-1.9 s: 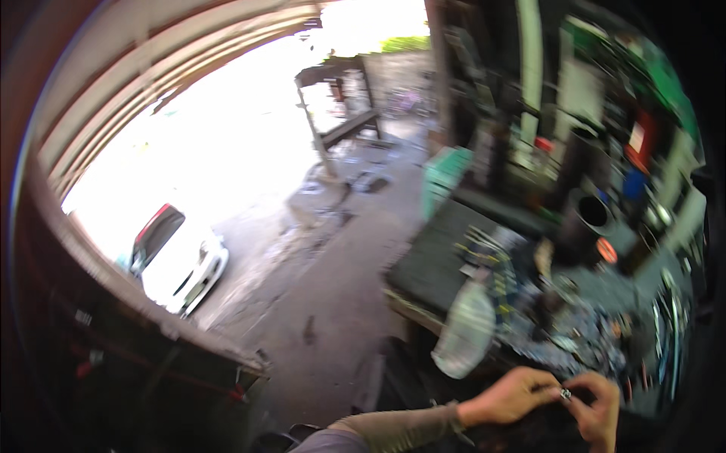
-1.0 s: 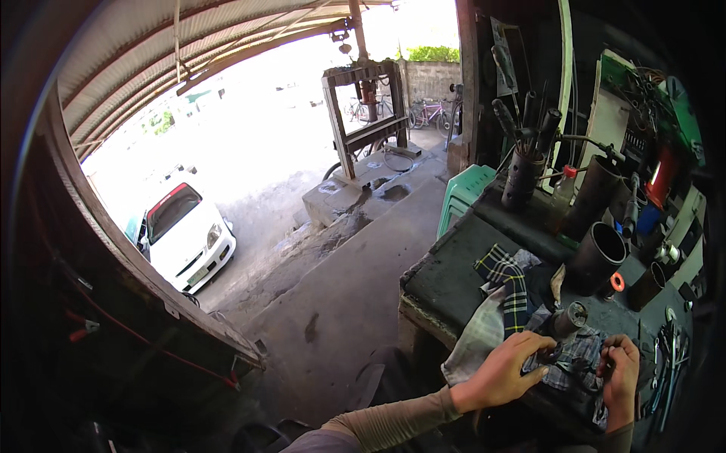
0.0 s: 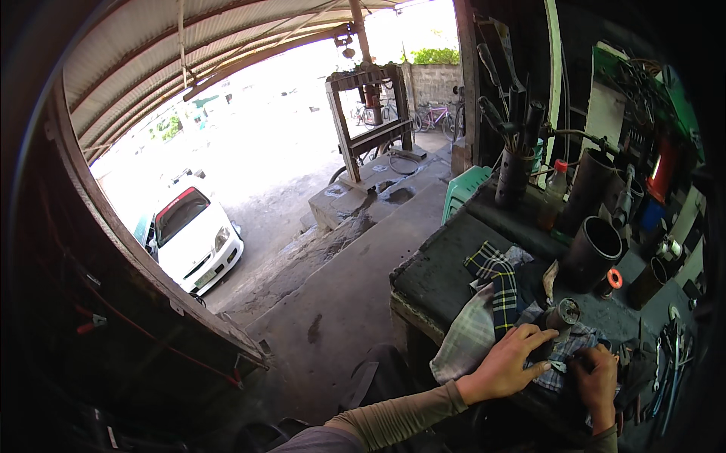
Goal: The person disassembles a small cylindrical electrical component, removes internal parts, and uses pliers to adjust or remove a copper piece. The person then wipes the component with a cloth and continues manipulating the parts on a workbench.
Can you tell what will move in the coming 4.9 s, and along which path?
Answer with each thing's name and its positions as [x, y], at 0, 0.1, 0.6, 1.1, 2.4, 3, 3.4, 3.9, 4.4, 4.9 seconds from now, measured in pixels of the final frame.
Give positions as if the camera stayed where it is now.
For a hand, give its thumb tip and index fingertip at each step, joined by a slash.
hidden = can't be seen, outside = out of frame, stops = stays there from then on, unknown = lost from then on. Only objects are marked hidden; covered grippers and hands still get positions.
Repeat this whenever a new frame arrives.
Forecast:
left hand: [546, 366]/[553, 330] [546, 366]/[554, 331] [543, 364]/[553, 333] [548, 375]/[560, 342] [649, 427]/[642, 307] [644, 420]/[646, 334] [633, 393]/[629, 316] [620, 391]/[622, 323] [600, 408]/[611, 343] [576, 394]/[588, 350]
right hand: [573, 365]/[579, 357] [573, 365]/[578, 357] [578, 361]/[584, 354] [582, 361]/[583, 359] [588, 362]/[589, 357] [590, 366]/[592, 355] [589, 368]/[591, 357] [586, 365]/[588, 357] [576, 365]/[577, 358] [603, 356]/[591, 358]

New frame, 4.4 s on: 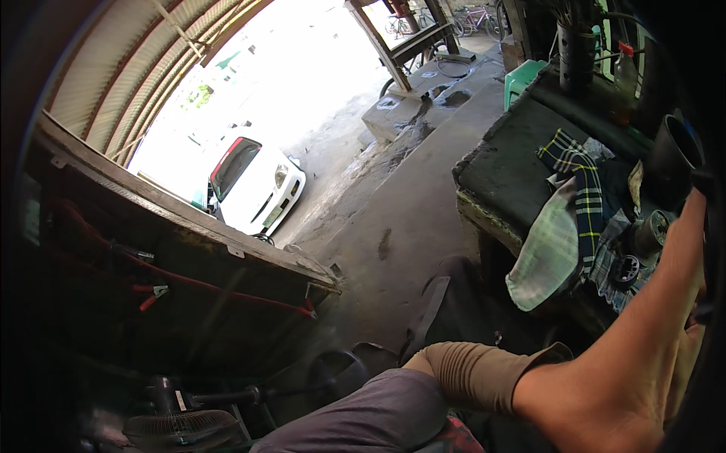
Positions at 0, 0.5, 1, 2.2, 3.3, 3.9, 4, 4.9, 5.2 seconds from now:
black round solenoid cap with copper terminals: [624, 270] [624, 270] [624, 270] [624, 270] [636, 327] [634, 331] [633, 330] [632, 318] [624, 321]
small metal nut: hidden [680, 313] [669, 323] [629, 364] hidden hidden hidden hidden hidden
left hand: [680, 380]/[705, 290] [660, 348]/[682, 291] [666, 332]/[676, 310] [619, 369]/[648, 300] [617, 345]/[659, 297] [617, 348]/[668, 297] [618, 350]/[667, 296] [635, 344]/[640, 304] [628, 338]/[632, 305]
right hand: [661, 304]/[662, 295] [692, 303]/[681, 303] [678, 318]/[662, 321] [630, 376]/[637, 353] [650, 348]/[665, 328] [645, 344]/[660, 323] [645, 343]/[658, 322] [630, 346]/[639, 322] [633, 340]/[643, 329]

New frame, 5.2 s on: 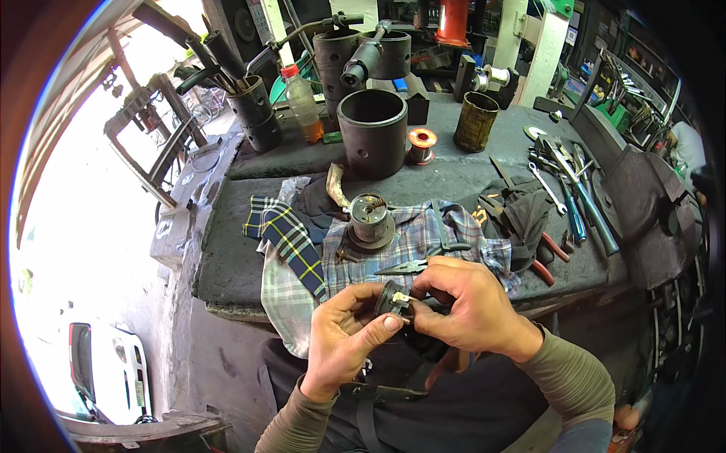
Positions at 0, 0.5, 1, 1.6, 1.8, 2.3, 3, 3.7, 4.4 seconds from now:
black round solenoid cap with copper terminals: [394, 304] [372, 266] [388, 248] [393, 251] [393, 251] [394, 248] [388, 250] [394, 250] [394, 251]
small metal nut: hidden hidden hidden [424, 250] [420, 250] [414, 247] [404, 245] [409, 242] [411, 242]
left hand: [397, 320]/[388, 288] [347, 259]/[375, 259] [368, 252]/[389, 239] [374, 252]/[396, 243] [375, 253]/[397, 243] [381, 251]/[397, 241] [386, 262]/[382, 240] [399, 266]/[387, 238] [397, 263]/[389, 240]
right hand: [410, 313]/[416, 295] [438, 267]/[414, 257] [442, 252]/[428, 252] [429, 249]/[416, 239] [426, 251]/[411, 239] [414, 255]/[407, 236] [412, 255]/[410, 236] [412, 248]/[408, 237] [416, 252]/[414, 234]

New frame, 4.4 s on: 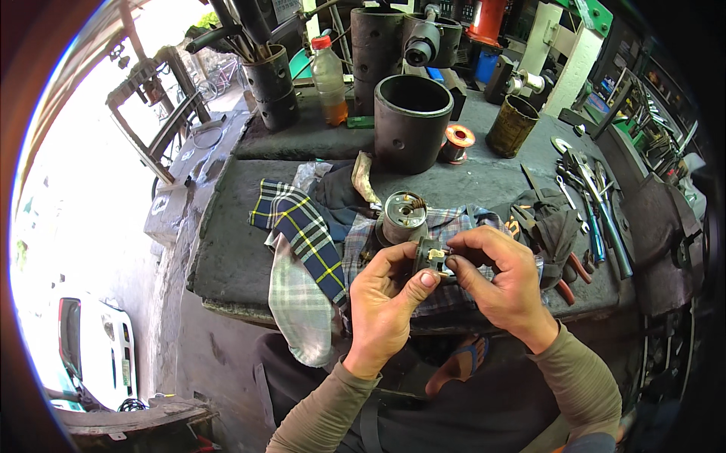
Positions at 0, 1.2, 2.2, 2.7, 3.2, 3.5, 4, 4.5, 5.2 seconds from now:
black round solenoid cap with copper terminals: [430, 259] [457, 247] [461, 240] stops
left hand: [433, 273]/[423, 245] [457, 270]/[447, 242] [460, 263]/[449, 237] stops
right hand: [454, 263]/[453, 243] [483, 234]/[479, 239] [472, 234]/[468, 227] [472, 234]/[465, 230] [471, 235]/[464, 230] [471, 232]/[468, 229] [470, 233]/[467, 228] [468, 231]/[465, 227] [470, 232]/[470, 224]

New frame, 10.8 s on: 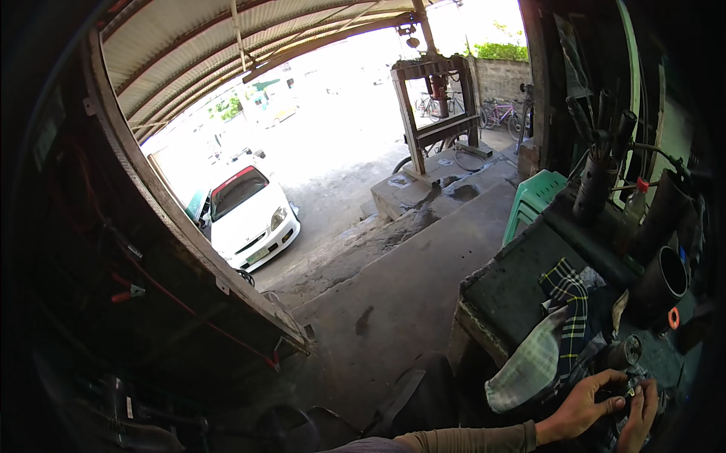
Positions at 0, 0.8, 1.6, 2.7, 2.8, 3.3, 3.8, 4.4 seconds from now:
black round solenoid cap with copper terminals: [630, 388] [625, 392] [616, 386] [617, 390] [617, 392] stops
left hand: [622, 403]/[627, 380] [618, 407]/[626, 380] [611, 396]/[617, 372] [610, 402]/[618, 376] [610, 403]/[617, 376] [606, 406]/[617, 379] stops
right hand: [637, 390]/[633, 386] [638, 395]/[636, 392] [625, 393]/[629, 392] [624, 400]/[630, 393] [623, 401]/[631, 393] [623, 398]/[620, 400] [617, 400]/[611, 404] [624, 403]/[624, 400]

